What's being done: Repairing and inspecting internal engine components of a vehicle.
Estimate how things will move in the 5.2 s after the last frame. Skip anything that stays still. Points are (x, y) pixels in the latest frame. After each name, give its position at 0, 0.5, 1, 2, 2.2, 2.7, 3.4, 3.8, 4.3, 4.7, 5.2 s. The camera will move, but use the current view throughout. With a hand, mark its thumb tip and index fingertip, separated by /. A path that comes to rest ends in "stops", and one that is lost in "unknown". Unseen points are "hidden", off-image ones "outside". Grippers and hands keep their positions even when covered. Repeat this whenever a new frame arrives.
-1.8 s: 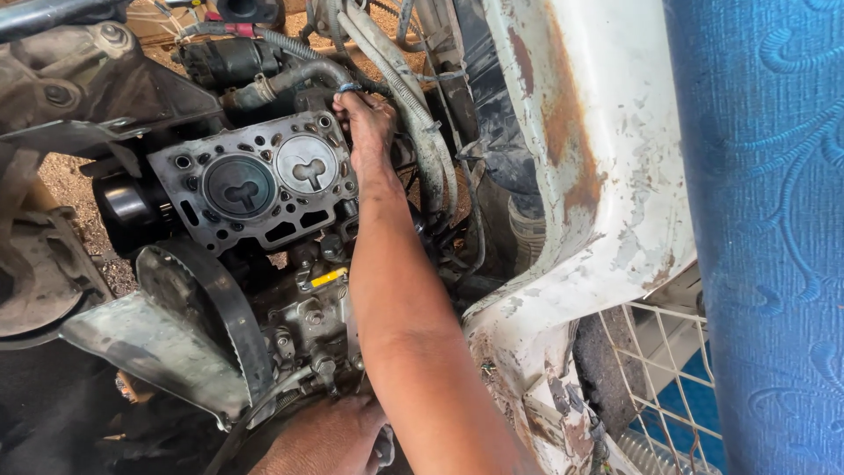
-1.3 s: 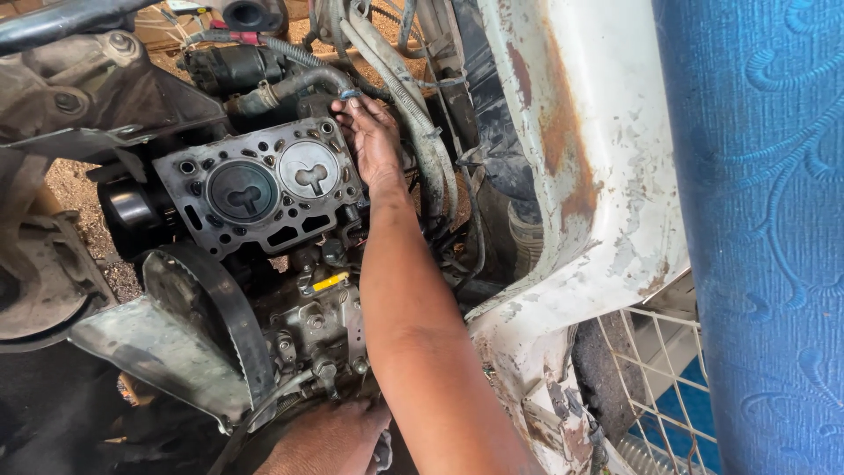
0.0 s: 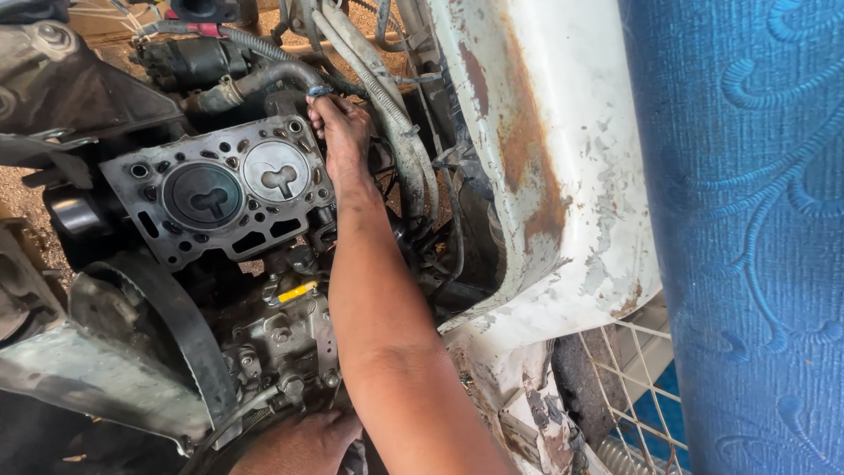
slim steel spanner: hidden hidden hidden hidden hidden hidden hidden hidden (333, 113) (337, 115) (339, 135)
left hand: (344, 451)/(356, 416) (338, 473)/(351, 424) (339, 470)/(341, 429) outside/(348, 434) outside/(348, 434) (339, 469)/(346, 423) (339, 471)/(343, 431) (335, 469)/(336, 441) outside/(329, 455) (319, 474)/(330, 447) (328, 469)/(335, 446)
right hand: (312, 96)/(309, 101) (304, 102)/(301, 95) (355, 93)/(335, 100) (310, 96)/(311, 106) (310, 96)/(310, 105) (369, 83)/(334, 79) (301, 83)/(302, 71) (313, 82)/(308, 69) (322, 66)/(322, 68) (340, 72)/(340, 74) (336, 72)/(327, 86)

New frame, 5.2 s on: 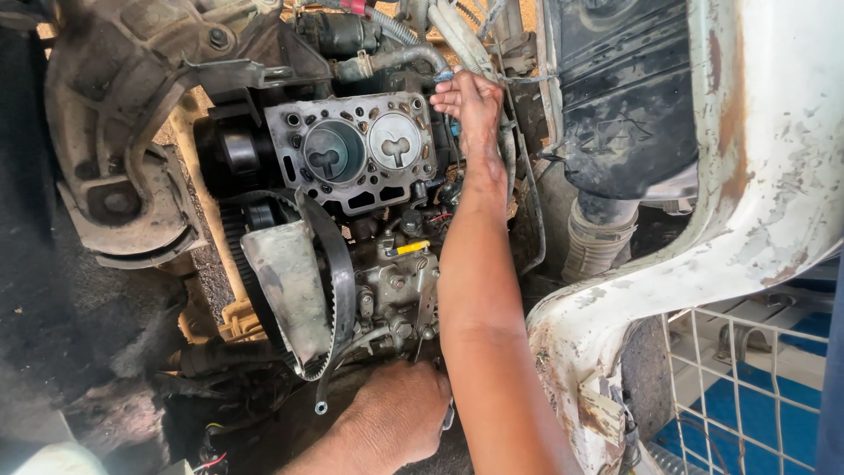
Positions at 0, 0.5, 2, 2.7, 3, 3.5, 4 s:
left hand: (427, 418)/(429, 400) (426, 419)/(429, 403) (434, 408)/(432, 386) (424, 418)/(429, 394) (424, 417)/(428, 393) (430, 417)/(434, 393) (453, 446)/(464, 411)
right hand: (460, 68)/(446, 79) (470, 75)/(453, 72) (457, 61)/(453, 41) (451, 63)/(447, 42) (447, 63)/(443, 39) (478, 71)/(464, 74) (451, 51)/(442, 54)

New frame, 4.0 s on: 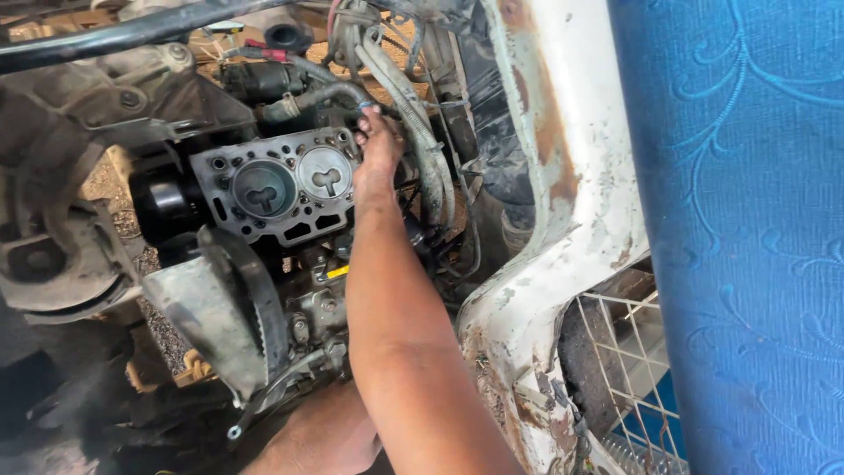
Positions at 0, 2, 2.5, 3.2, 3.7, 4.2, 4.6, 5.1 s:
left hand: (385, 453)/(397, 420) (124, 391)/(141, 376) unknown
right hand: (372, 106)/(364, 108) (386, 99)/(389, 91) (428, 105)/(403, 103) (407, 98)/(393, 91) (370, 176)/(378, 166) (407, 142)/(404, 135) (375, 110)/(395, 92) (392, 107)/(398, 101)

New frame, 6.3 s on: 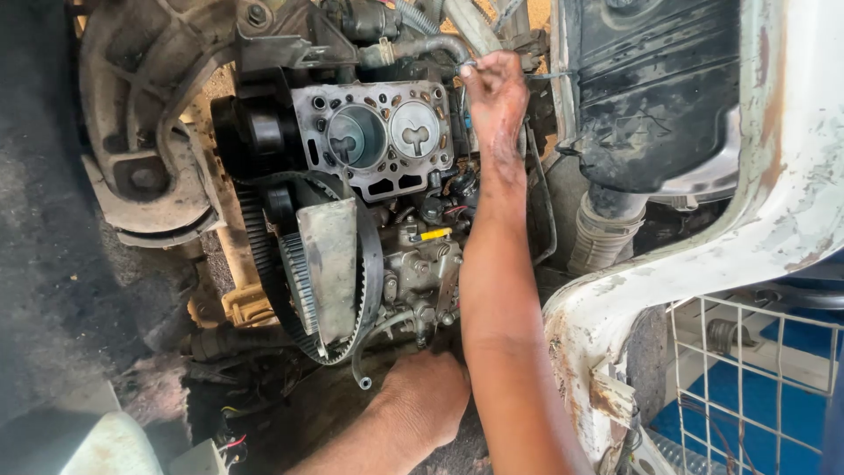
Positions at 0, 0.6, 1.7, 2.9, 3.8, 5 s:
right hand: (466, 67)/(481, 57) (460, 63)/(470, 67) (462, 62)/(471, 66) (469, 68)/(473, 66) (478, 55)/(481, 49) (476, 53)/(482, 47)

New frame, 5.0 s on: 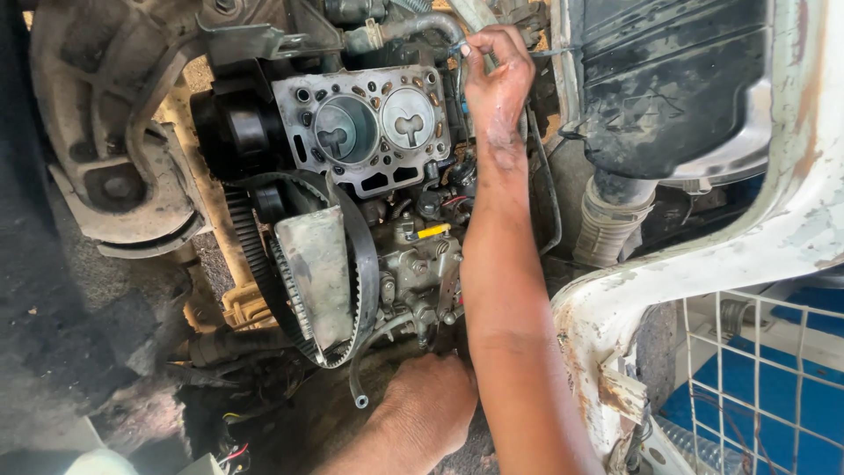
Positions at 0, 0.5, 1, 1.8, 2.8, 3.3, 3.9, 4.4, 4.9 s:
slim steel spanner: (460, 80) hidden hidden (466, 80) (476, 76) hidden hidden hidden (475, 93)
left hand: (444, 408)/(452, 399) (447, 408)/(453, 399) (447, 413)/(451, 405) (449, 415)/(453, 403) (443, 422)/(449, 408) (471, 421)/(464, 400) (467, 413)/(473, 367) (487, 410)/(475, 377) (482, 405)/(467, 385)
right hand: (466, 43)/(473, 36) (462, 50)/(465, 41) (466, 54)/(466, 57) (469, 41)/(471, 40) (486, 42)/(487, 46) (455, 73)/(457, 63) (478, 64)/(468, 65) (477, 54)/(463, 60) (492, 56)/(488, 50)

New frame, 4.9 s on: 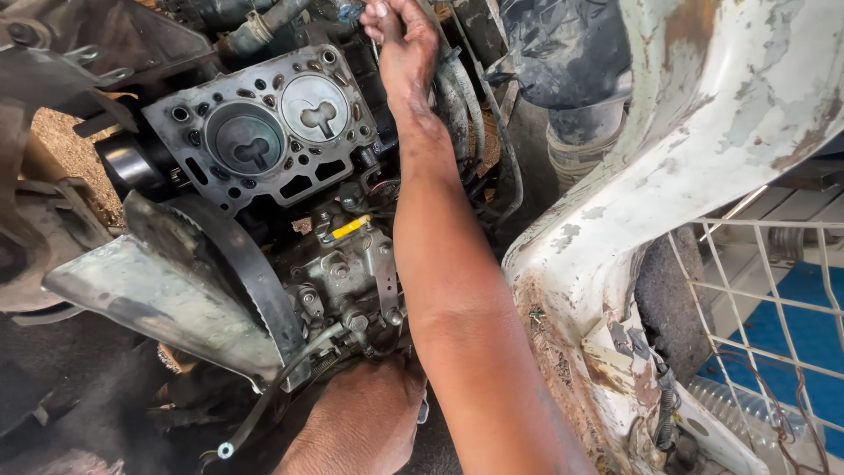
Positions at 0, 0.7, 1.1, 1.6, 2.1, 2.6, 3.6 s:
left hand: (411, 405)/(400, 383) (406, 416)/(405, 381) (420, 421)/(411, 388) (407, 406)/(408, 375) (401, 409)/(409, 373) (405, 406)/(411, 368) (400, 407)/(412, 376)
right hand: (375, 3)/outside (359, 21)/(363, 14) (377, 19)/(375, 9) (382, 19)/(379, 3) (373, 34)/outside (371, 16)/(373, 6) (417, 9)/(406, 13)

